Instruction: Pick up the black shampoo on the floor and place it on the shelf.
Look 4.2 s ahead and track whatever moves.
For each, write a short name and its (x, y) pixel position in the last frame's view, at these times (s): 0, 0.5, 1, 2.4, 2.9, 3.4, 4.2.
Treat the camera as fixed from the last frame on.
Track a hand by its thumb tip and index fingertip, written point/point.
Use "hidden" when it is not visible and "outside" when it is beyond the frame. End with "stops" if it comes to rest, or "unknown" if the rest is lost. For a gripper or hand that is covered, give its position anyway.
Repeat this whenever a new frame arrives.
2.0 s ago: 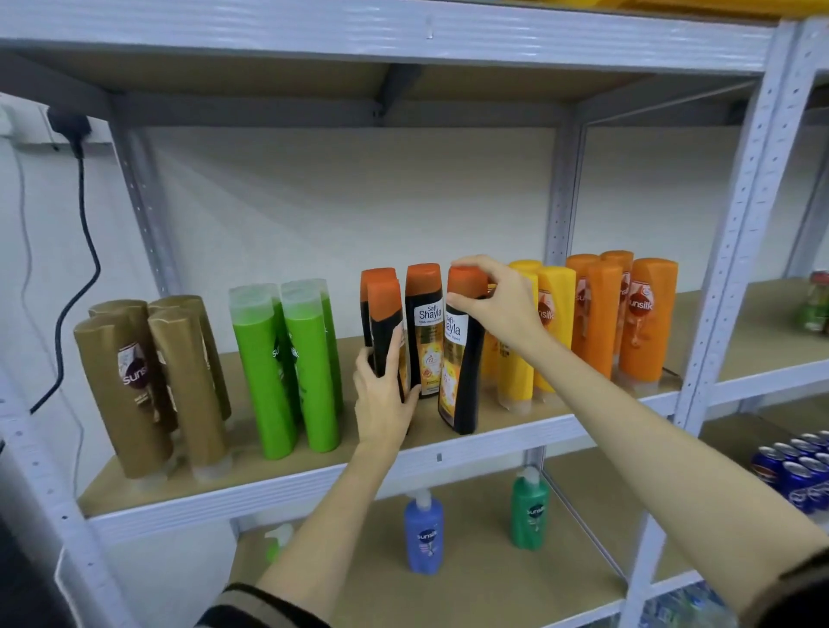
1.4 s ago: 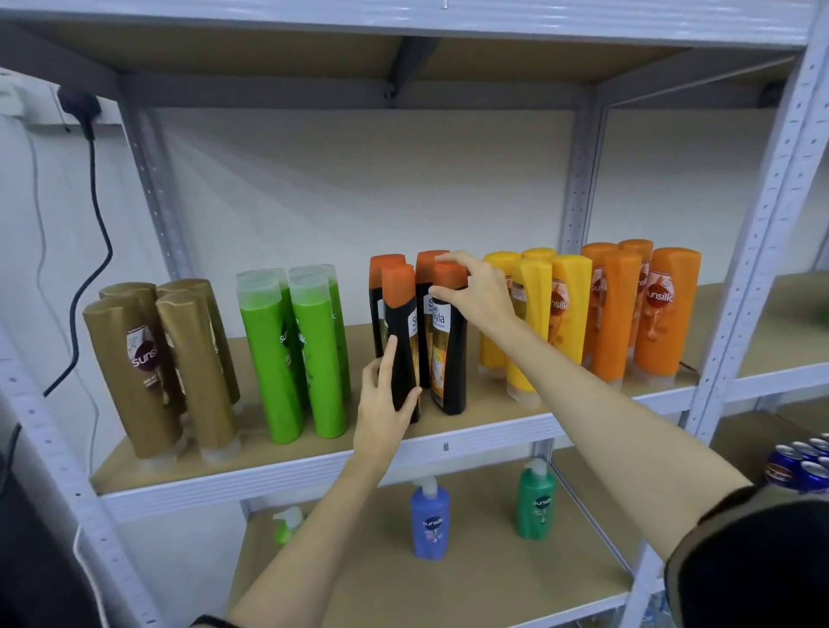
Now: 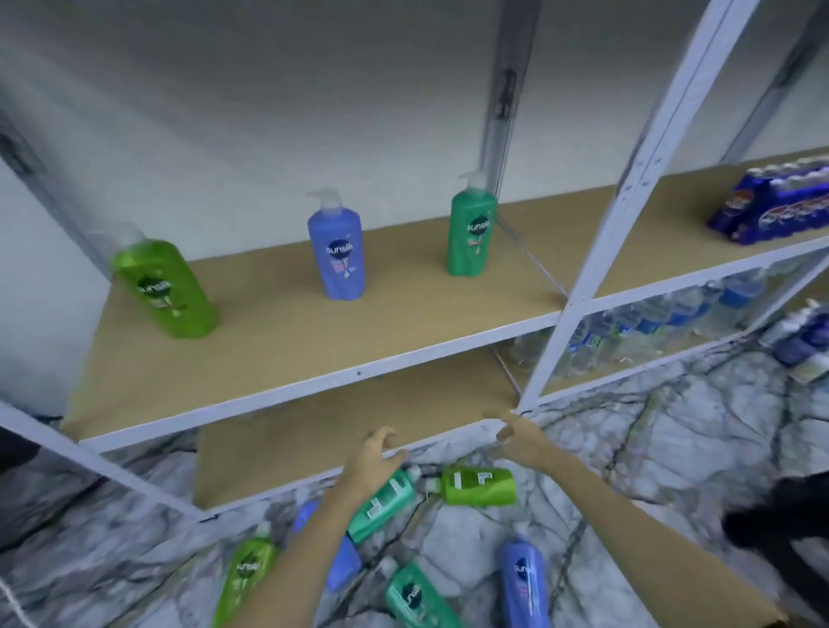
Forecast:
large teal-green pump shampoo bottle: (381, 505) (381, 505) (384, 505) (396, 515) (399, 502) (439, 431) (461, 284)
large lime-green pump shampoo bottle: (477, 486) (468, 495) (468, 489) (457, 521) (466, 506) (511, 446) (552, 368)
left hand: (403, 454)/(395, 440) (402, 494)/(398, 482) (394, 498)/(391, 476) (407, 516)/(393, 464) (409, 504)/(401, 457) (452, 435)/(439, 393) (480, 282)/(455, 239)
right hand: (488, 453)/(489, 420) (471, 503)/(462, 477) (469, 489)/(456, 460) (439, 524)/(438, 473) (449, 504)/(464, 465) (491, 447)/(524, 413) (534, 369)/(579, 337)

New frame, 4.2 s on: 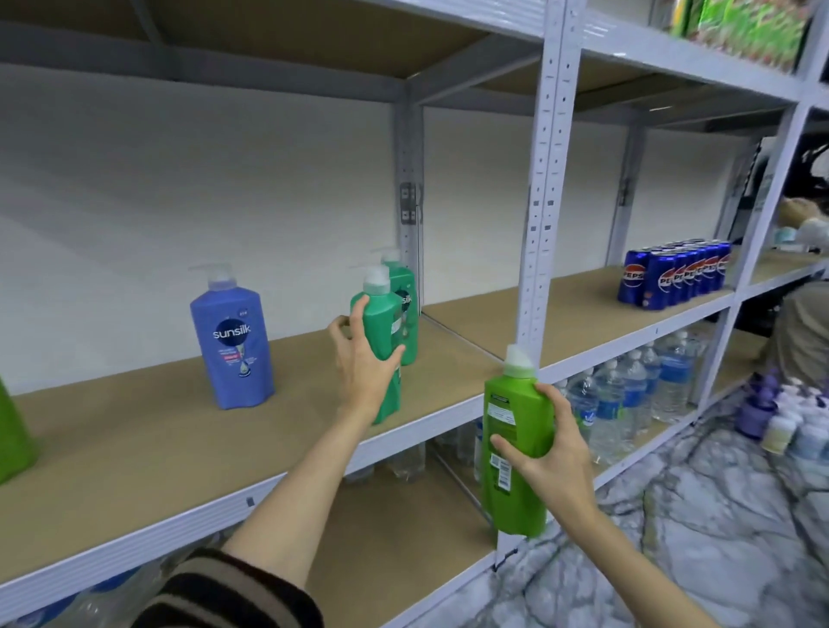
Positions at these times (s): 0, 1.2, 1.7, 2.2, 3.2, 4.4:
large lime-green pump shampoo bottle: (516, 449) (224, 408) (43, 427) (30, 428) stops
left hand: (403, 347)/(365, 297) outside outside outside outside outside
right hand: (491, 442)/(532, 384) (145, 417)/(200, 335) outside outside outside outside

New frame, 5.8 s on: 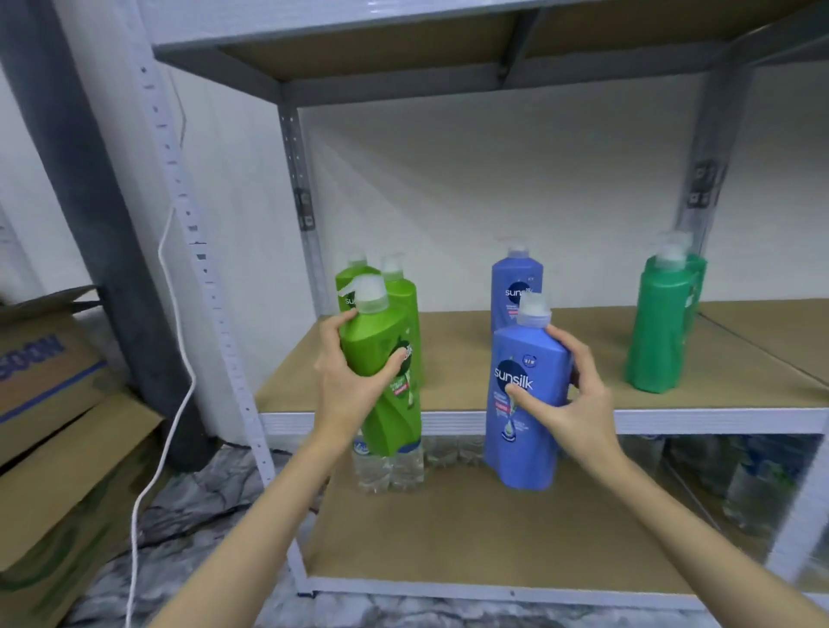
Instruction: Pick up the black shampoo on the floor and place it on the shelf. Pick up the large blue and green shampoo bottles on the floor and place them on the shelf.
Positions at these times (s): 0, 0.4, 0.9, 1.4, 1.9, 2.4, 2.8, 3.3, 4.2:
large lime-green pump shampoo bottle: (382, 373) (345, 334) (334, 342) stops
large blue pump shampoo bottle: (527, 401) (517, 361) (550, 351) (538, 326) (523, 330) (521, 323) stops
left hand: (405, 353)/(360, 315) (358, 306)/(323, 285) (391, 326)/(365, 300) (490, 409)/(487, 387) (490, 410)/(477, 387) (501, 437)/(498, 413) outside outside outside
right hand: (511, 393)/(544, 335) (494, 346)/(525, 293) (524, 332)/(558, 284) (518, 301)/(552, 264) (496, 324)/(531, 274) (611, 463)/(625, 430) outside outside outside

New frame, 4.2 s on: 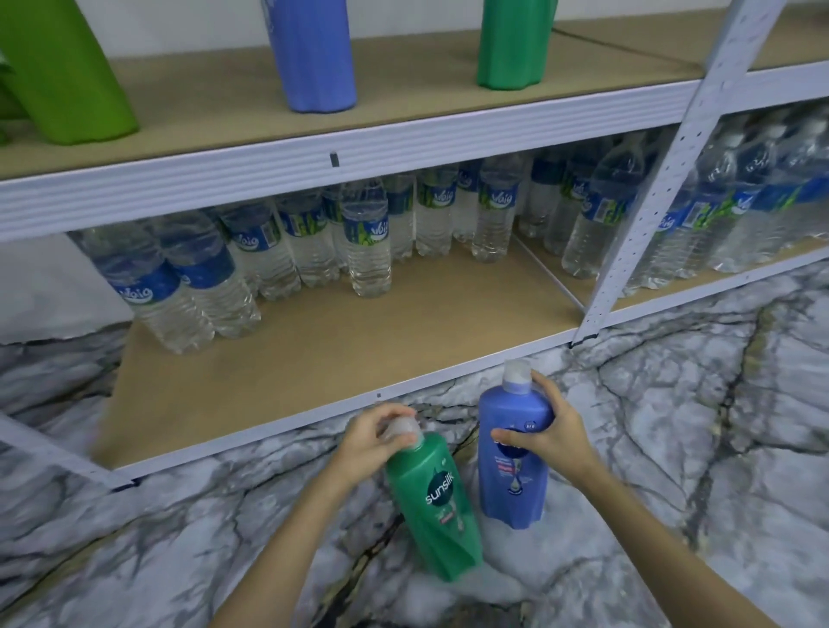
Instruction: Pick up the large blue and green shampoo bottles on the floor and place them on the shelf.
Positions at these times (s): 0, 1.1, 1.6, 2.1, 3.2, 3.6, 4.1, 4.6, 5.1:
large blue pump shampoo bottle: (513, 451) (515, 411) (579, 213) outside outside stops
large teal-green pump shampoo bottle: (434, 501) (413, 400) outside hidden outside outside outside outside outside
left hand: (414, 438)/(417, 416) (438, 418)/(411, 344) (440, 137)/outside outside outside outside (505, 124)/(510, 112) (508, 118)/(510, 112) (502, 117)/(501, 97)
right hand: (498, 439)/(521, 378) (490, 384)/(546, 313) (544, 145)/outside outside (410, 18)/outside outside outside (578, 21)/outside (555, 108)/(570, 86)

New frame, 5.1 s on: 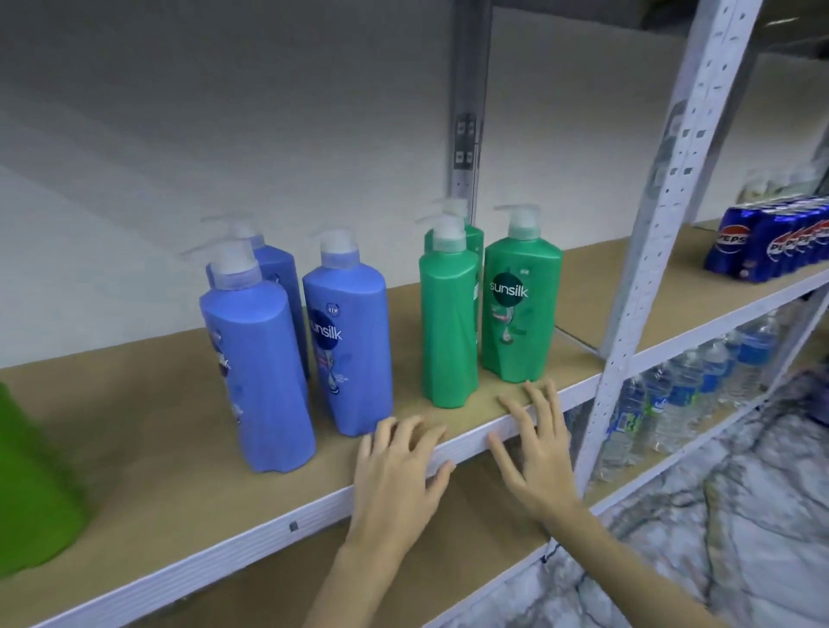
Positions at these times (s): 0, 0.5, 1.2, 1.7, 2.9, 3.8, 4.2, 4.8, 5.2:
left hand: (447, 457)/(444, 428) (452, 420)/(459, 368) unknown
right hand: (491, 427)/(500, 396) (563, 433)/(521, 371) unknown

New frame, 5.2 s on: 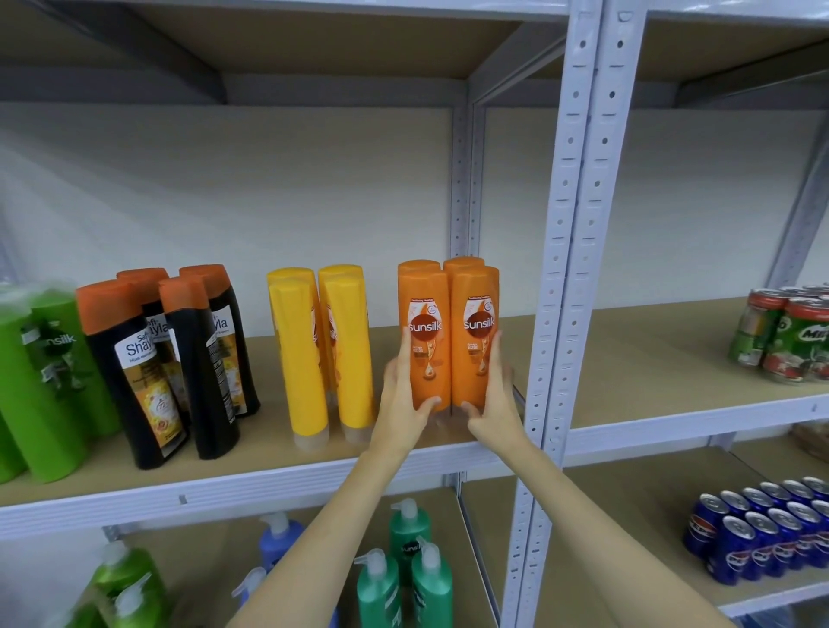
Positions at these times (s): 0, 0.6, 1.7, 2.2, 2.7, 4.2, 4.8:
black shampoo bottle with orange cap: (199, 368) (199, 368) (199, 368) (199, 368) (199, 368) (202, 362) (216, 363)
yellow Sunsilk bottle: (301, 361) (297, 354) (282, 356) (285, 358) (289, 357) (277, 360) (277, 360)
yellow Sunsilk bottle: (350, 355) (351, 351) (345, 349) (343, 352) (341, 352) (323, 354) (323, 354)
left hand: (444, 387)/(412, 330) (326, 383)/(279, 342) (305, 401)/(239, 328) (302, 397)/(251, 336) (307, 398)/(259, 332) (150, 413)/(82, 346) (126, 416)/(80, 344)
right hand: (456, 396)/(488, 332) (358, 379)/(378, 329) (312, 403)/(365, 324) (325, 410)/(366, 326) (323, 417)/(357, 332) (154, 402)/(160, 331) (187, 406)/(194, 330)

